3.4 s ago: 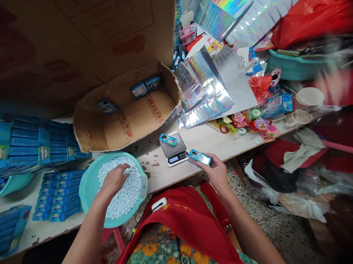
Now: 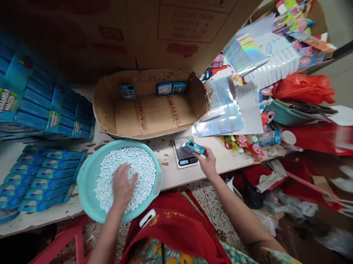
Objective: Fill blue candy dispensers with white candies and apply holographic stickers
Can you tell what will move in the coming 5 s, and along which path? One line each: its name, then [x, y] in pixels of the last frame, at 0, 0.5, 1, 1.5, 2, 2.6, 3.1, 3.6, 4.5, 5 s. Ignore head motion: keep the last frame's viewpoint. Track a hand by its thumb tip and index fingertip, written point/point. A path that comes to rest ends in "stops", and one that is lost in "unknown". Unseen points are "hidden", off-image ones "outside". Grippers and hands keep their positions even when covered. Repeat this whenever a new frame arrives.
blue candy dispenser: [194, 148] [187, 146] [187, 146] [187, 145] [143, 169] [142, 168] [188, 146] [190, 144] stops
handful of white candies: hidden hidden [130, 168] [130, 173] [124, 174] hidden hidden hidden hidden hidden
left hand: [139, 171]/[136, 162] [126, 162]/[127, 166] [127, 159]/[129, 162] [129, 158]/[130, 167] [114, 159]/[121, 168] [118, 151]/[121, 163] [123, 166]/[118, 162] [133, 159]/[130, 158] [137, 166]/[133, 164] [134, 170]/[134, 171]
right hand: [194, 153]/[199, 147] [211, 150]/[218, 145] [209, 148]/[209, 145] [185, 149]/[189, 144] [139, 178]/[140, 167] [137, 179]/[137, 169] [186, 149]/[189, 143] [216, 154]/[215, 152] [208, 155]/[208, 150] [194, 149]/[194, 143]

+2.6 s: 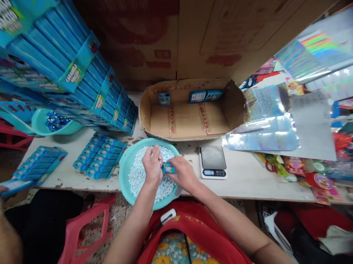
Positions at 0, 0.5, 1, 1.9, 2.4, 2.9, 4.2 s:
blue candy dispenser: [168, 168] [216, 157] [219, 157] [219, 157] [220, 156] [169, 170] [58, 201]
left hand: [156, 147]/[156, 157] [154, 162]/[151, 158] [163, 158]/[159, 157] [165, 165]/[161, 163] [162, 168]/[161, 169] [140, 158]/[149, 169] [47, 210]/[38, 211]
right hand: [165, 175]/[166, 167] [215, 159]/[218, 155] [252, 174]/[251, 171] [241, 172]/[241, 167] [224, 161]/[224, 155] [173, 177]/[170, 167] [166, 163]/[171, 154]

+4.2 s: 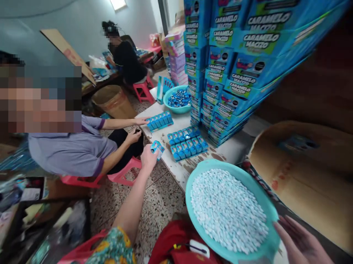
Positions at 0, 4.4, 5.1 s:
shallow cardboard box: [306, 180] outside outside
left hand: [155, 151]/[151, 147] [195, 150]/[194, 146] [238, 151]/[236, 147]
right hand: [272, 221]/[279, 214] outside outside

